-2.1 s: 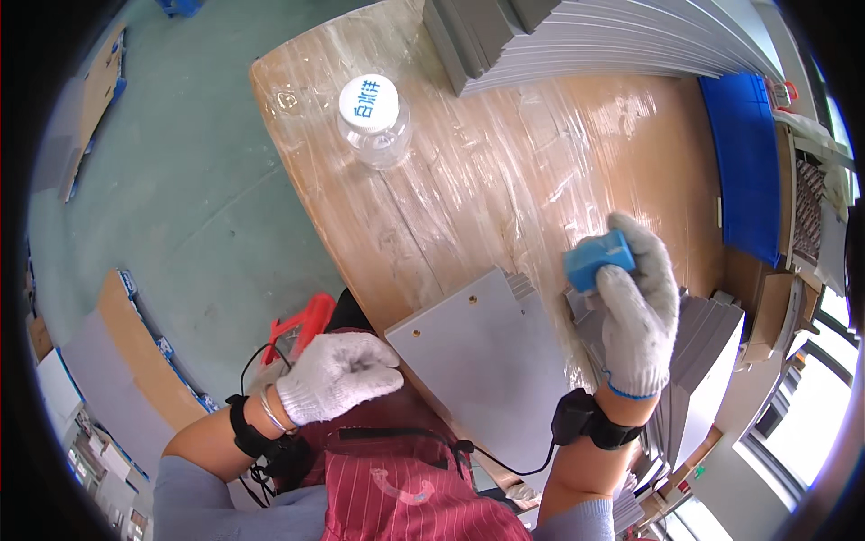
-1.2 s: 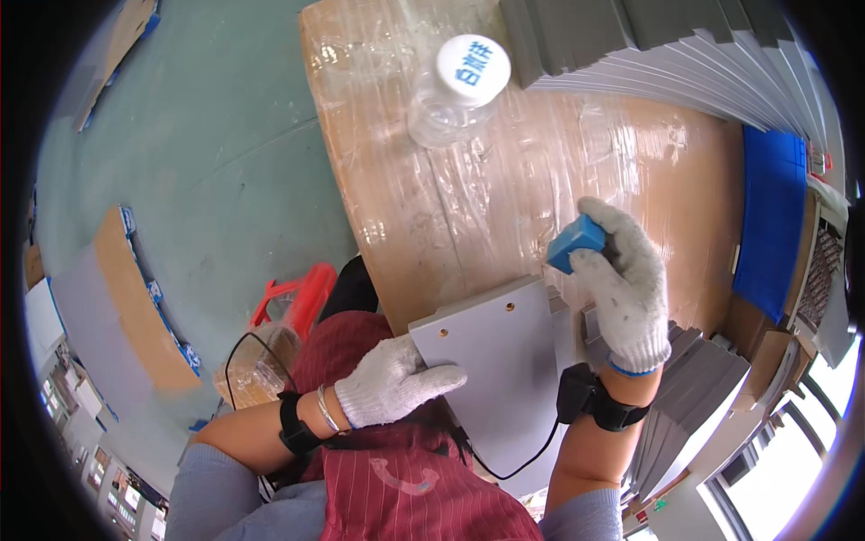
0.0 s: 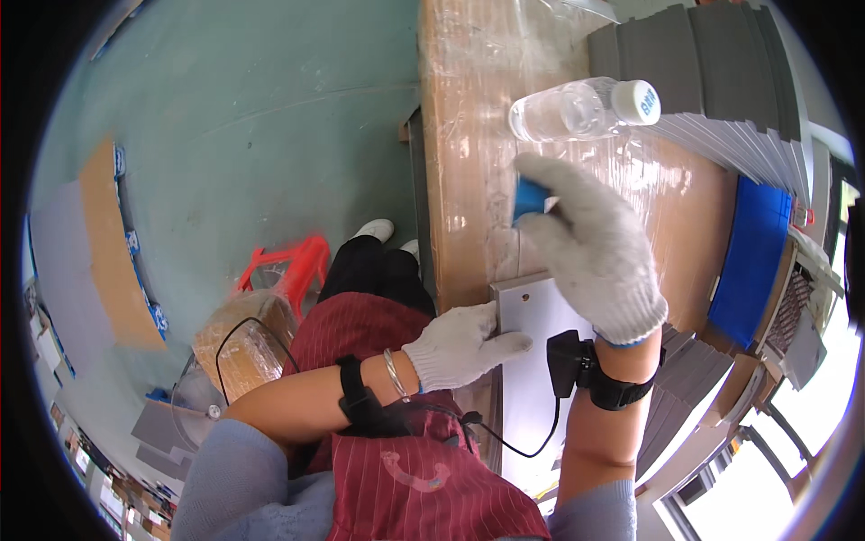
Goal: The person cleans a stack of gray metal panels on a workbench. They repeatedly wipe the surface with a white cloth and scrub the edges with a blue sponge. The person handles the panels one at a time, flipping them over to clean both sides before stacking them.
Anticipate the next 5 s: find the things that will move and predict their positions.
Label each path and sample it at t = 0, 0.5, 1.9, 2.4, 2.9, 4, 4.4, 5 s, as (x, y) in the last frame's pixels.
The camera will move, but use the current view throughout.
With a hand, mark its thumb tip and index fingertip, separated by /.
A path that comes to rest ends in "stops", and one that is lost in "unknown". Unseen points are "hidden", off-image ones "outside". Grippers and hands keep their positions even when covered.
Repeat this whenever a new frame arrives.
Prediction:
blue sponge block: (530, 199) (623, 268) (566, 450) (554, 476) (546, 488) (537, 489) (504, 490) (527, 481)
long gray panel with holes: (538, 385) (528, 345) (490, 362) (484, 376) (490, 398) stops
left hand: (529, 340)/(521, 316) (511, 339)/(500, 335) (476, 249)/(454, 248) (497, 249)/(470, 261) (492, 316)/(461, 322) (494, 310)/(464, 318) (496, 310)/(460, 318) (500, 322)/(466, 324)
right hand: (535, 222)/(527, 171) (625, 272)/(643, 255) (561, 450)/(575, 451) (553, 480)/(563, 478) (546, 488)/(555, 488) (539, 493)/(542, 490) (506, 496)/(513, 488) (525, 481)/(536, 484)

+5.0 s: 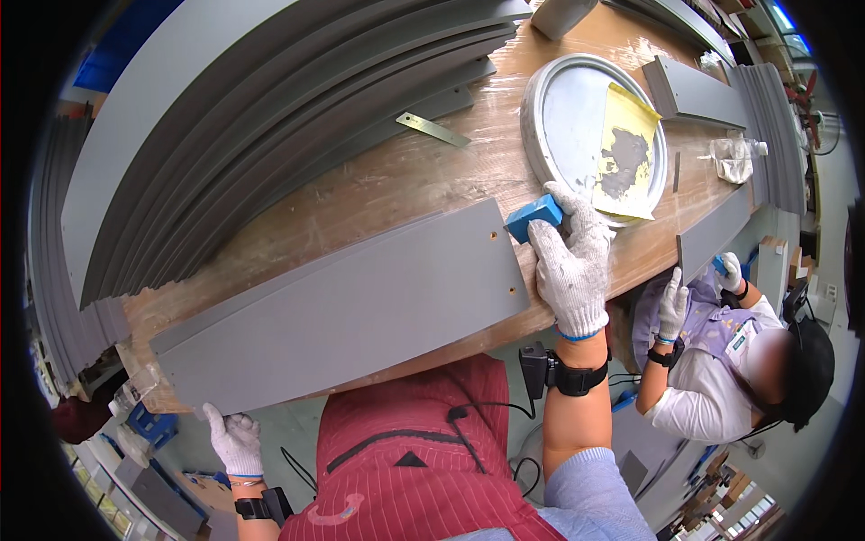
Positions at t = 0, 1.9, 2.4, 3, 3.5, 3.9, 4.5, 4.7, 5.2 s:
blue sponge block: (534, 218) (542, 336) (426, 385) (375, 394) (278, 422) (194, 439) (293, 427) (467, 380) (619, 191)
long gray panel with holes: (358, 311) (356, 289) (342, 292) stops
left hand: (202, 402)/(224, 407) (198, 395)/(222, 405) (204, 391)/(232, 400) (240, 418)/(248, 418) (242, 432)/(246, 430) (240, 443)/(243, 441) (241, 418)/(246, 417) (256, 404)/(263, 404) (281, 395)/(292, 399)
right hand: (532, 224)/(551, 189) (522, 330)/(566, 322) (422, 369)/(464, 360) (390, 376)/(422, 373) (312, 406)/(314, 408) (227, 434)/(202, 428) (319, 404)/(317, 407) (468, 356)/(511, 355) (609, 195)/(630, 173)

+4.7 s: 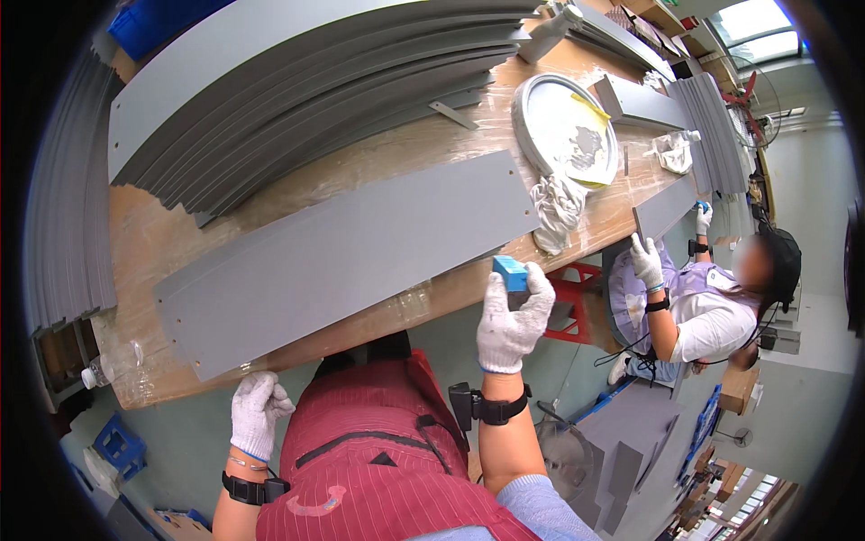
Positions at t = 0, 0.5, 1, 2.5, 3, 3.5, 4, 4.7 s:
blue sponge block: (510, 272) (584, 166) stops
long gray panel with holes: (365, 257) (365, 257) (351, 272) (285, 265) (287, 262) (270, 268) (266, 286) (261, 282)
white cloth: (557, 210) (557, 210) (546, 206) (127, 339) (143, 343) (141, 357) (172, 458) (181, 419)
left hand: (264, 375)/(271, 377) (301, 351)/(312, 358) (290, 341)/(305, 341) (208, 382)/(211, 367) (209, 385)/(211, 367) (210, 381)/(211, 357) (217, 404)/(206, 365) (168, 406)/(191, 367)
right hand: (495, 276)/(532, 265) (576, 174)/(590, 157) (539, 226)/(541, 204) (147, 322)/(129, 309) (152, 300)/(146, 284) (160, 347)/(139, 328) (180, 450)/(178, 441) (193, 412)/(184, 409)

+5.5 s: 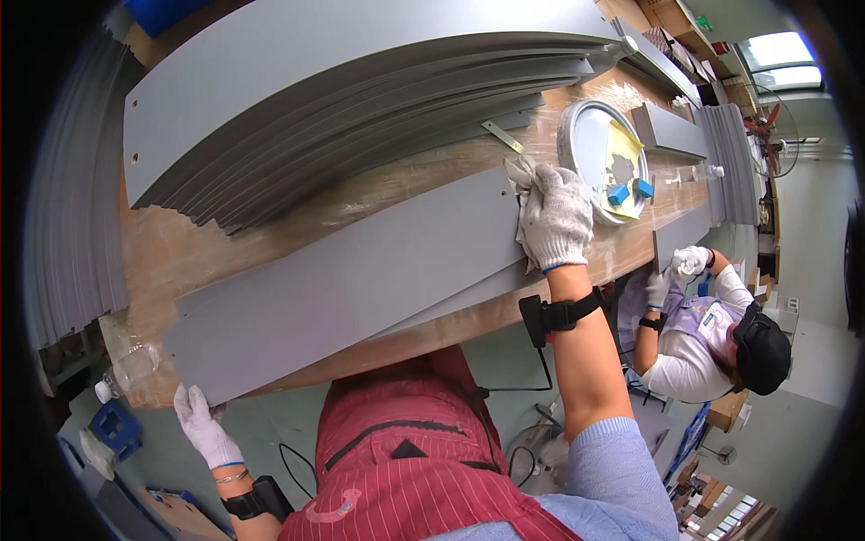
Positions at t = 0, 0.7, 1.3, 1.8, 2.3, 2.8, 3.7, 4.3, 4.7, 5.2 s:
blue sponge block: (618, 195) (618, 195) (618, 195) (621, 190) (635, 196) (565, 192) (169, 376) (174, 398) (170, 368) (149, 294)
long gray panel with holes: (362, 281) (387, 289) (428, 270) (410, 276) (370, 299) (338, 304) (299, 305) (329, 305) (314, 308) (299, 298)
white cloth: (524, 189) (553, 310) (569, 265) stops
left hand: (192, 387)/(179, 380) (367, 386)/(364, 308) (322, 318)/(326, 272) (333, 292)/(334, 250) (549, 288)/(539, 234) (205, 409)/(192, 410) (237, 363)/(263, 356) (251, 358)/(272, 348) (245, 363)/(276, 361) (248, 369)/(277, 365)
right hand: (539, 187)/(538, 167) (558, 286)/(555, 274) (602, 235)/(610, 224) (602, 202)/(610, 186) (630, 202)/(642, 183) (567, 204)/(572, 170) (188, 385)/(152, 351) (192, 398)/(171, 392) (182, 364)/(162, 358) (164, 306)/(144, 287)

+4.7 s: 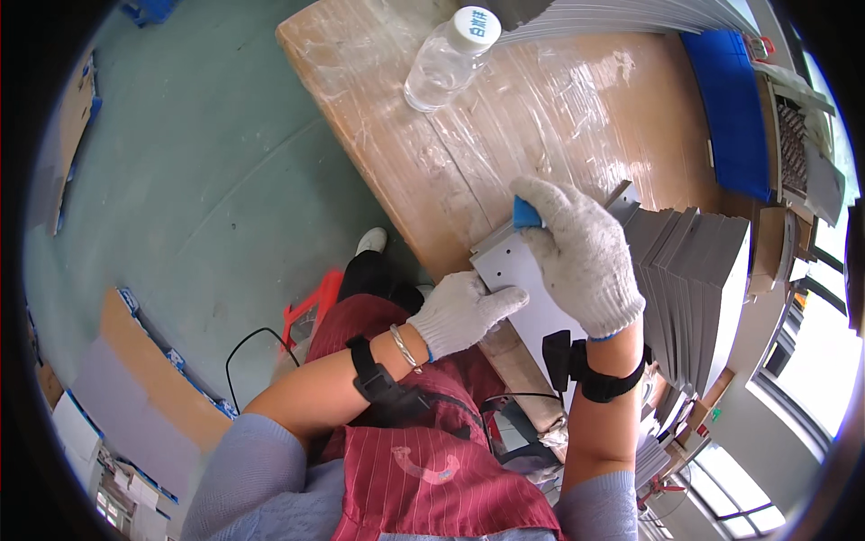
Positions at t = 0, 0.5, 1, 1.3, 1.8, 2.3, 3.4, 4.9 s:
blue sponge block: (527, 212) (597, 172) (591, 190) (602, 237) (609, 259) (628, 373) (634, 409) (579, 449)
long gray panel with holes: (538, 311) (540, 293) (534, 293) (539, 301) (543, 329) (531, 333) (529, 348) (538, 333)
left hand: (523, 297)/(503, 306) (516, 300)/(500, 309) (511, 297)/(499, 307) (502, 295)/(490, 302) (490, 278)/(481, 283) (465, 247)/(451, 255) (483, 284)/(469, 287) (501, 279)/(486, 286)
right hand: (532, 232)/(523, 184) (585, 195)/(595, 155) (582, 198)/(602, 175) (592, 238)/(611, 216) (591, 266)/(612, 247) (612, 373)/(630, 364) (627, 405)/(635, 403) (570, 440)/(571, 445)

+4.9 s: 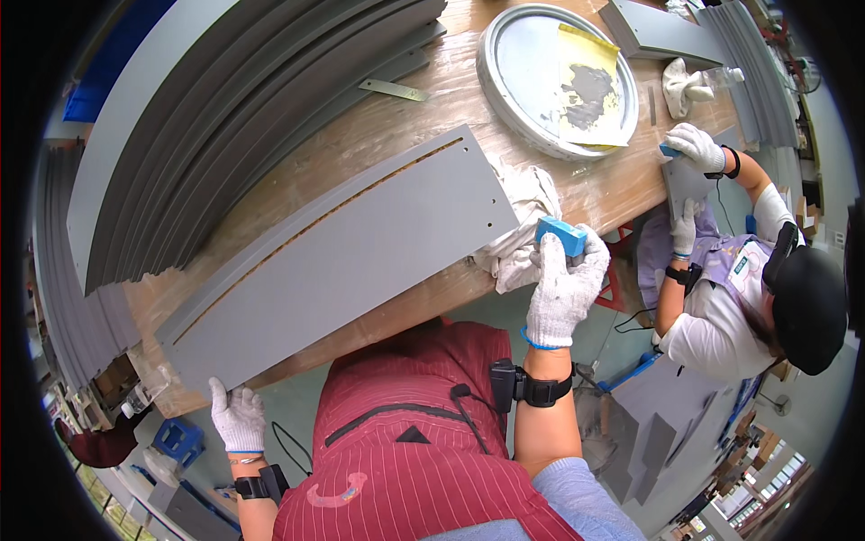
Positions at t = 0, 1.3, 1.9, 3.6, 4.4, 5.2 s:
blue sponge block: (561, 235) (310, 369) (248, 399) (582, 124) (366, 202) (337, 219)
long gray panel with holes: (345, 257) (325, 274) (279, 303) (349, 264) (304, 292) (287, 299)
left hand: (209, 378)/(226, 375) (220, 402)/(227, 390) (249, 414)/(234, 375) (262, 337)/(249, 319) (272, 328)/(259, 307) (275, 328)/(259, 306)
right hand: (544, 239)/(573, 227) (310, 371)/(315, 360) (255, 402)/(238, 397) (577, 132)/(592, 110) (368, 226)/(359, 178) (358, 230)/(320, 205)

